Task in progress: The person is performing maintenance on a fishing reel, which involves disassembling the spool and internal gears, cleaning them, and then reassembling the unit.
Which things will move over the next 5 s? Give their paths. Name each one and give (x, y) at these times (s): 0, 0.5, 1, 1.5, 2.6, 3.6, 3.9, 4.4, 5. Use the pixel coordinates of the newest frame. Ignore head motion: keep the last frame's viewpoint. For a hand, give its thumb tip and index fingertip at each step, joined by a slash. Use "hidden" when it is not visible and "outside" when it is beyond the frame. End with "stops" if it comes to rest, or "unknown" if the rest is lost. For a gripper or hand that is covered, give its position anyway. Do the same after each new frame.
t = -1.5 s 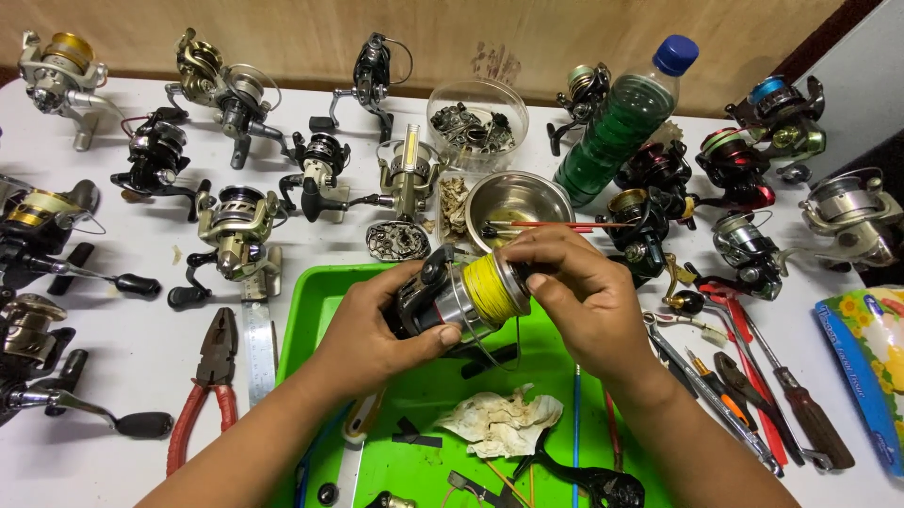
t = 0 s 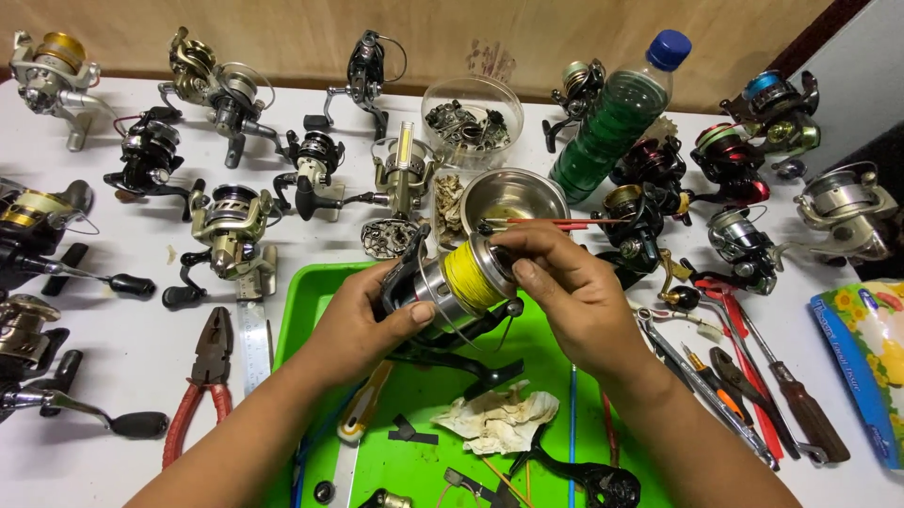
left hand: (430, 307)/(432, 292) (448, 320)/(441, 269) (445, 319)/(446, 278) (437, 325)/(425, 266) (450, 332)/(428, 279) (433, 313)/(430, 286) (444, 315)/(445, 289) (443, 305)/(445, 290) (438, 309)/(441, 294)
right hand: (522, 263)/(502, 241) (517, 256)/(515, 247) (520, 271)/(514, 270) (523, 270)/(517, 243) (525, 276)/(507, 240) (520, 269)/(508, 254) (530, 252)/(518, 251) (521, 280)/(511, 279) (518, 280)/(507, 245)

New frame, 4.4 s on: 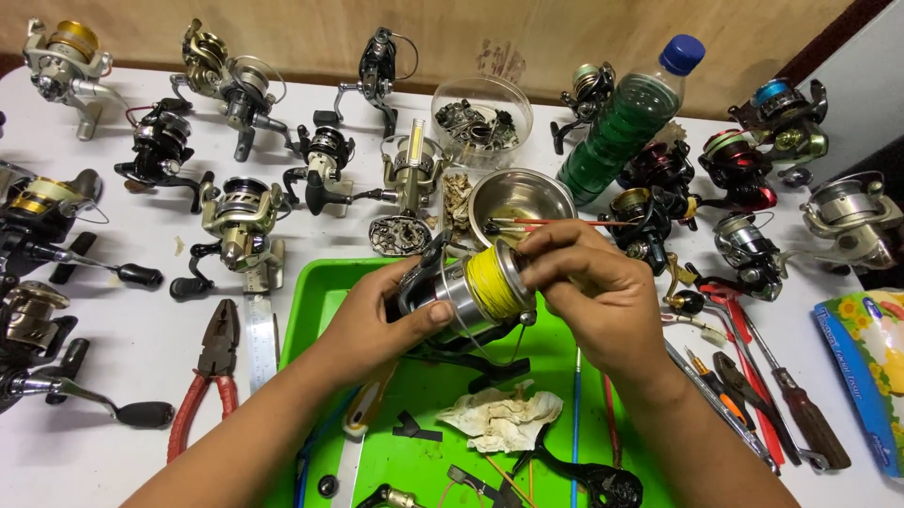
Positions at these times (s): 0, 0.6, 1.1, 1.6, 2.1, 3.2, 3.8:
black spinning reel body: (425, 296) (421, 293) (418, 289) (428, 302) (441, 310) (395, 289) (361, 263)
silver spool with yellow line: (489, 286) (485, 284) (482, 275) (492, 293) (524, 265) (579, 250) (501, 344)
left hand: (455, 302)/(456, 288) (450, 306)/(452, 291) (448, 300)/(448, 283) (459, 315)/(456, 303) (463, 309)/(468, 301) (349, 273)/(422, 240) (297, 232)/(380, 208)
right hand: (533, 279)/(524, 278) (531, 279)/(520, 244) (529, 271)/(525, 254) (540, 266)/(523, 256) (551, 270)/(540, 212) (620, 206)/(555, 196) (498, 371)/(483, 315)

